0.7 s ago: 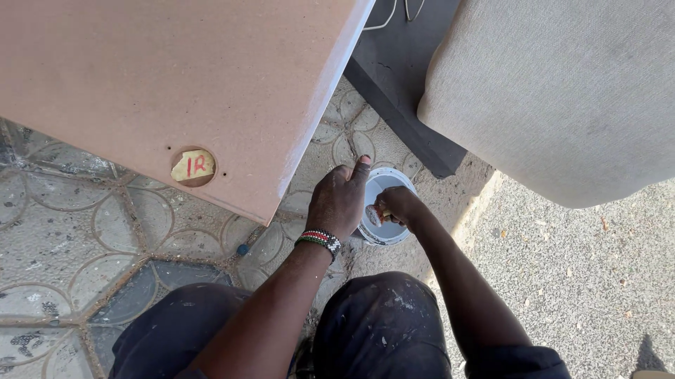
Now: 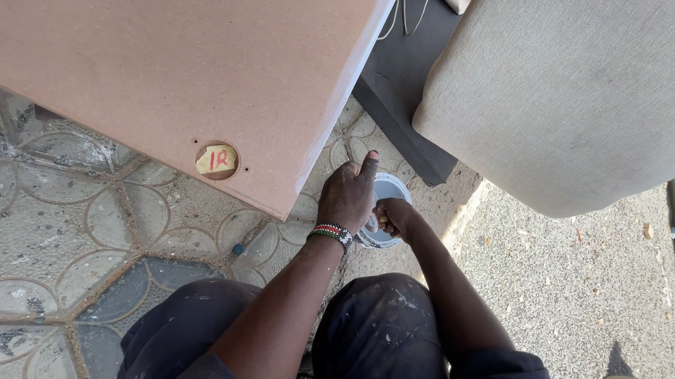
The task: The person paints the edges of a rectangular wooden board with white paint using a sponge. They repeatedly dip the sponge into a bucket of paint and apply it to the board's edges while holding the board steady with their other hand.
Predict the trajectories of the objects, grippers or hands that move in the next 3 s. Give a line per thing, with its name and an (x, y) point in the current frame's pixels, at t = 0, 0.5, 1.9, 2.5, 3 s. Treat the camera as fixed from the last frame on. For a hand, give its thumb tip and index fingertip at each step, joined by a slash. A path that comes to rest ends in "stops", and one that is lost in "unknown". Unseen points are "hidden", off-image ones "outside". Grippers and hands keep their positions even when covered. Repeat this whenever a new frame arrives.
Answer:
left hand: (373, 149)/(368, 180) (371, 147)/(366, 179) (367, 164)/(359, 194) (367, 164)/(356, 194) (350, 215)/(376, 178)

